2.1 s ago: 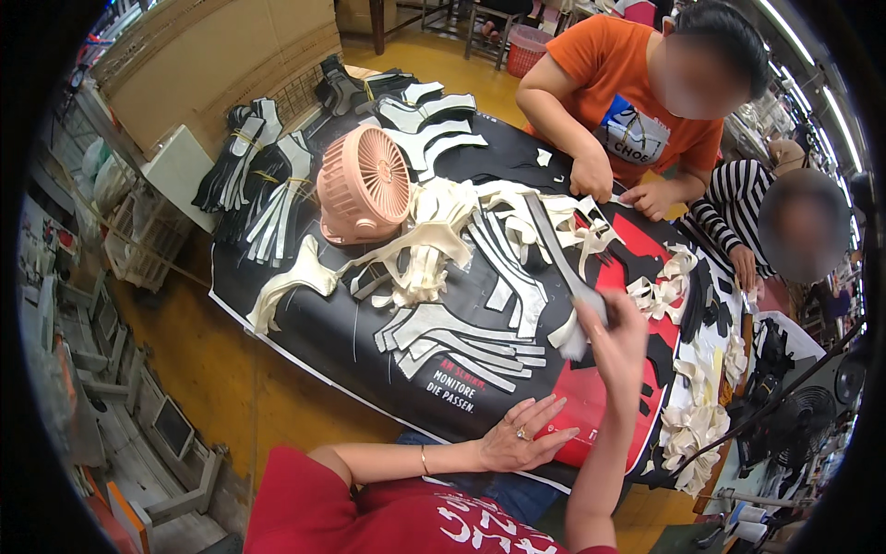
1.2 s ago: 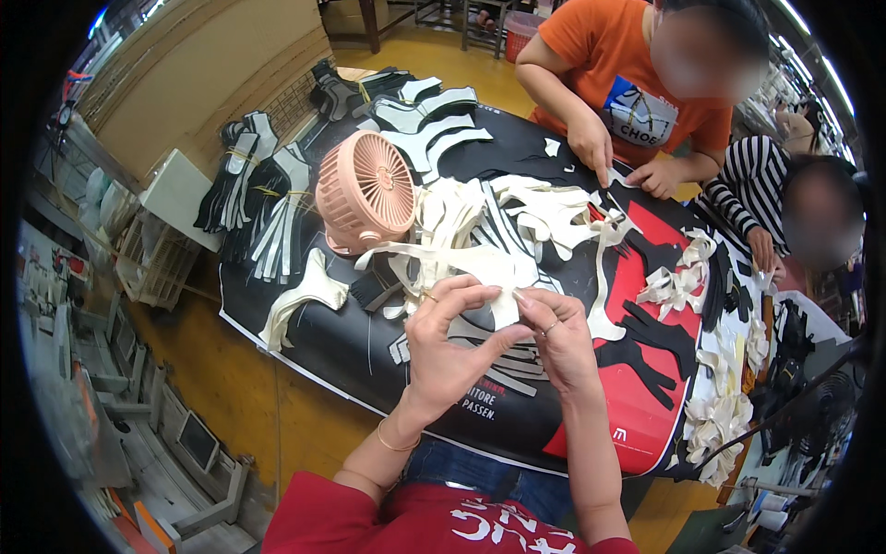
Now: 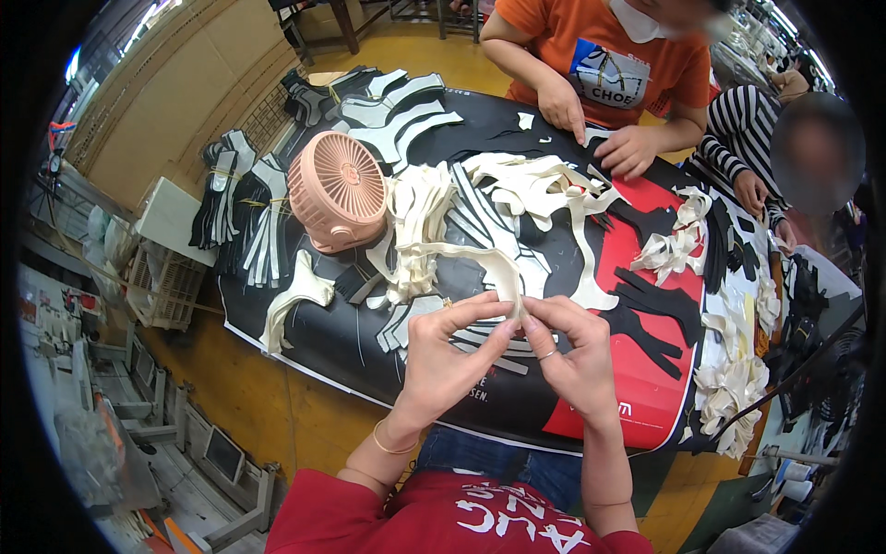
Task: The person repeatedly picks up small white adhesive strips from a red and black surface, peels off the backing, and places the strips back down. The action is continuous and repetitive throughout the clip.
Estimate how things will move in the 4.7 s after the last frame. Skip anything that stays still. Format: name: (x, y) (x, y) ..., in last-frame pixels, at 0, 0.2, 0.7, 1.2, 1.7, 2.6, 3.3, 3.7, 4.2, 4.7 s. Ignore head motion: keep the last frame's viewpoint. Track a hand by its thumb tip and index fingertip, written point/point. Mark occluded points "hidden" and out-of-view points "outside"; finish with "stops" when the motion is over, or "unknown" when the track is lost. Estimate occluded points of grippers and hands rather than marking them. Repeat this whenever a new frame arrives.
white adhesive strip: (496, 263) (496, 267) (456, 332) (346, 381) (554, 361) (569, 388) (581, 480) (611, 436) (625, 386) (619, 387)
cream backing paper: hidden hidden (524, 245) (356, 212) hidden hidden hidden hidden hidden hidden
black fabric piece: hidden hidden hidden hidden hidden (656, 299) (597, 385) (612, 382) stops
left hand: (511, 324)/(509, 299) (506, 323)/(507, 305) (427, 350)/(435, 341) (323, 392)/(330, 375) (535, 377)/(539, 364) (564, 387)/(559, 388) (576, 487)/(581, 476) (601, 438)/(601, 427) (606, 384)/(618, 376) (597, 383)/(614, 377)
right hand: (527, 320)/(521, 295) (523, 324)/(522, 288) (553, 297)/(577, 240) (413, 232)/(409, 201) (545, 390)/(566, 349) (672, 314)/(689, 313) (628, 396)/(650, 375) (614, 440)/(633, 411) (632, 391)/(637, 398) (626, 388)/(633, 393)

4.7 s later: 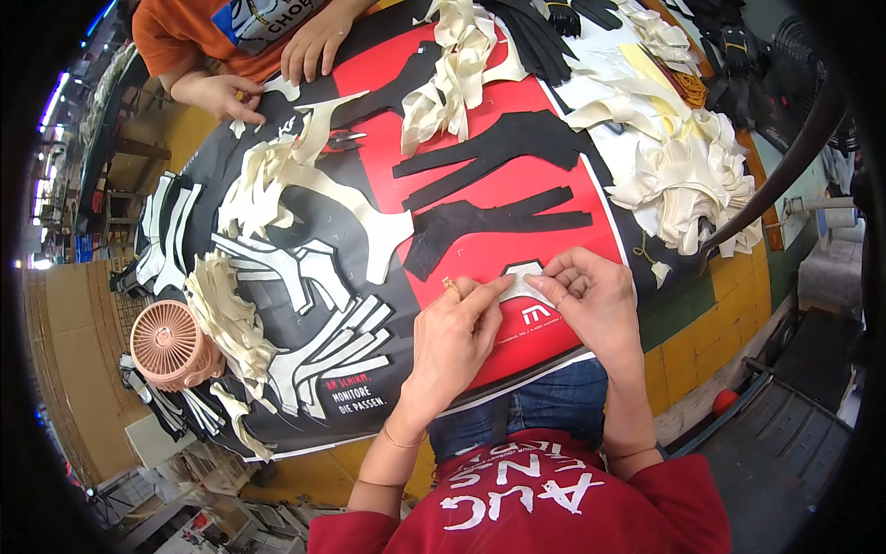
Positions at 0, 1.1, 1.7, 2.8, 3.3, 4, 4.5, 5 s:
white adhesive strip: (523, 284) (530, 279) (532, 279) (544, 275) stops
black fabric piece: (522, 267) (530, 266) (533, 265) (545, 276) (546, 275) (553, 270) stops
left hand: (491, 300)/(506, 279) (496, 298)/(510, 276) (497, 297)/(510, 276) (489, 310)/(480, 291) (490, 308)/(477, 289) (451, 335)/(445, 317) (466, 343)/(450, 317) (453, 334)/(441, 317)
right hand: (534, 278)/(550, 274) (557, 287)/(569, 254) (563, 294)/(574, 270) (534, 333)/(538, 276) (533, 333)/(536, 275) (486, 368)/(494, 307) (485, 366)/(488, 310) unknown

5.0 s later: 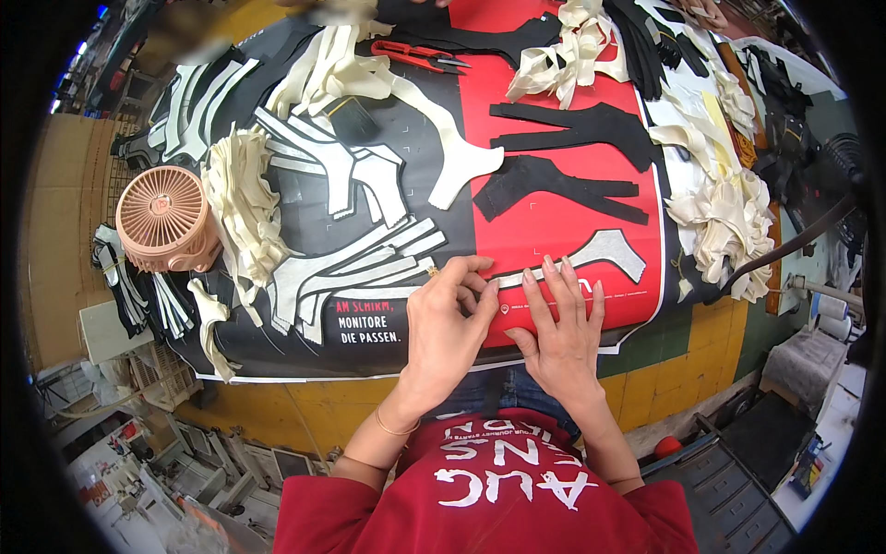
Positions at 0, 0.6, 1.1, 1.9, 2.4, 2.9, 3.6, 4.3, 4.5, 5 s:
white adhesive strip: (595, 249) (596, 250) (595, 246) (579, 273) (575, 282) (380, 155) (375, 162) (370, 169) stops
black fabric piece: (595, 253) (596, 254) (595, 250) (580, 277) (576, 286) (381, 160) (375, 166) (370, 172) stops
white adhesive strip: hidden hidden hidden hidden hidden hidden (230, 218) (376, 318) (246, 337) (167, 408)
cream backing paper: hidden hidden hidden hidden hidden hidden hidden (390, 286) (342, 167) (308, 120)
left hand: (491, 286)/(485, 266) (494, 290)/(485, 258) (457, 324)/(471, 286) (567, 293)/(564, 270) (554, 308)/(551, 280) (472, 334)/(464, 322) (369, 335)/(347, 327) (370, 333)/(369, 325) (221, 394)/(218, 344) (177, 437)/(175, 400)

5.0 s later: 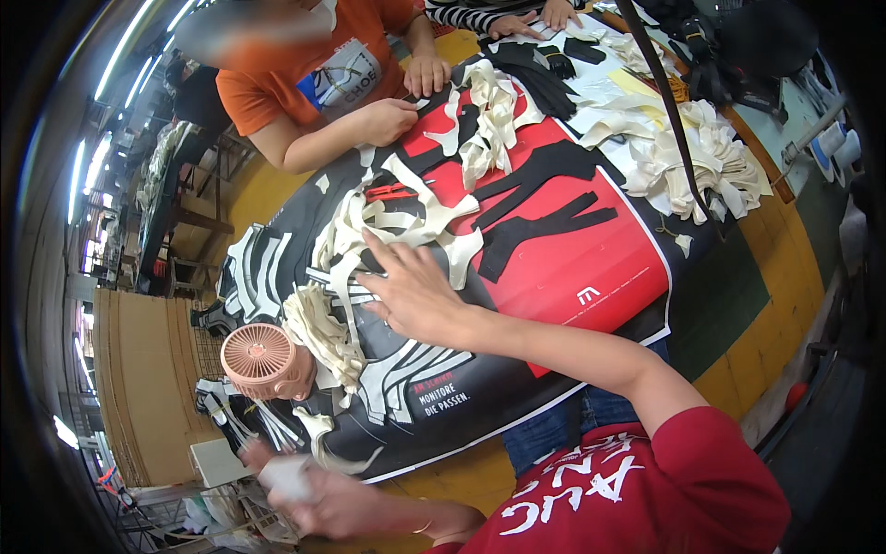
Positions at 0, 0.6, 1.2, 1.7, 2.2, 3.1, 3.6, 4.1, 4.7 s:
white adhesive strip: (287, 478) (518, 336) (475, 352) (487, 356) (548, 383) (589, 268) stops
black fabric piece: hidden (564, 156) (546, 162) (539, 163) (569, 259) (577, 257) (572, 258) (575, 257) (586, 257)
left hand: (296, 499)/(293, 472) (498, 352)/(471, 317) (470, 362)/(469, 351) (475, 362)/(472, 355) (508, 390)/(508, 379) (565, 287)/(567, 271) (557, 292)/(567, 270) stops
right hand: (372, 306)/(367, 283) (515, 344)/(495, 320) (547, 175)/(562, 145) (557, 157)/(565, 149) (593, 269)/(592, 237) (599, 270)/(610, 262) (592, 268)/(600, 262) (592, 269)/(601, 263) (614, 265)/(619, 241)

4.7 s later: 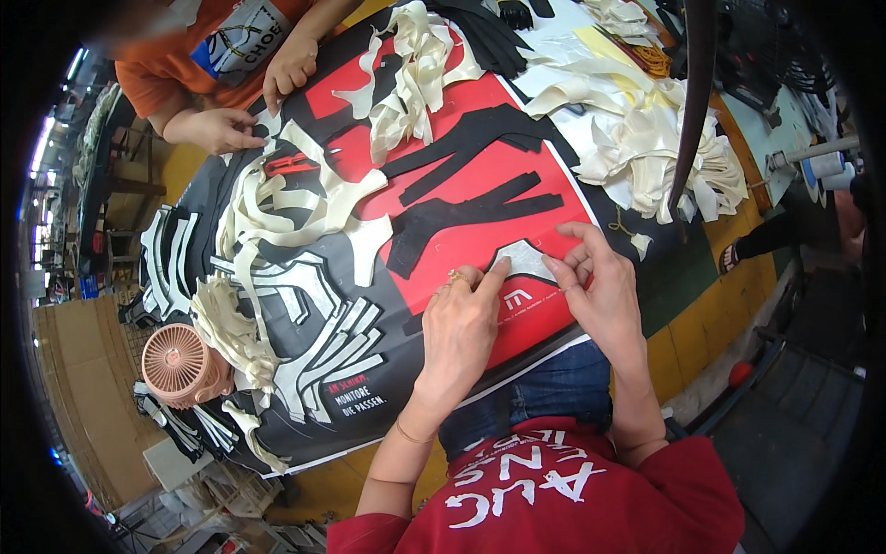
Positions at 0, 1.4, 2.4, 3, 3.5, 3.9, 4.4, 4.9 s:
white adhesive strip: (523, 259) (502, 265) (519, 258) (519, 258) (516, 259) (517, 257) (518, 256) (511, 260)
black fabric piece: (521, 248) (500, 271) (519, 262) (518, 263) (515, 264) (517, 262) (518, 261) (512, 265)
left hand: (488, 291)/(501, 264) (453, 294)/(449, 294) (462, 293)/(454, 298) (426, 318)/(428, 324) (426, 318)/(423, 328) (427, 319)/(423, 329) (419, 328)/(409, 322) (500, 347)/(453, 299)
right hand: (554, 259)/(563, 231) (495, 323)/(496, 255) (473, 347)/(481, 278) (473, 348)/(473, 287) unknown

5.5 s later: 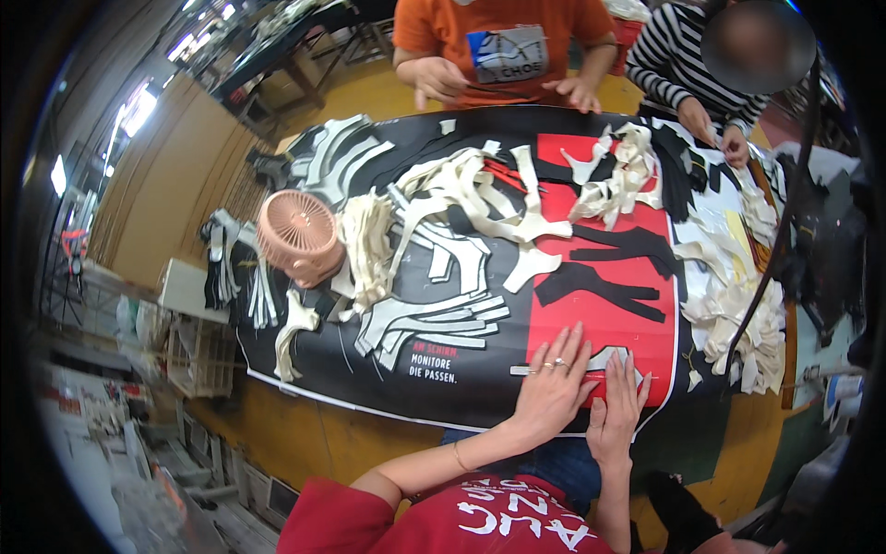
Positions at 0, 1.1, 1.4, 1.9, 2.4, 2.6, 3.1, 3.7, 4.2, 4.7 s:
white adhesive strip: (604, 359) (555, 217) (438, 236) stops
black fabric piece: (604, 361) (554, 222) (438, 238) stops
adhesive strip with cream backing: hidden hidden hidden hidden hidden (339, 197) (555, 335) (546, 343) (553, 347) (564, 352)
left hand: (591, 381)/(587, 344) (526, 379)/(522, 372) (480, 333)/(475, 322) (415, 241)/(417, 225) (383, 220)/(384, 191) (345, 196)/(353, 184) (516, 332)/(515, 323) (560, 379)/(561, 374) (555, 386)/(559, 382) (555, 389)/(561, 380)
right hand: (595, 395)/(609, 361) (577, 265)/(589, 237) (474, 261)/(490, 225) (545, 345)/(551, 330) (548, 356)/(555, 344) (547, 350)/(553, 339) (576, 367)/(570, 322) (596, 387)/(565, 362) (566, 404)/(570, 363) (552, 413)/(572, 373)

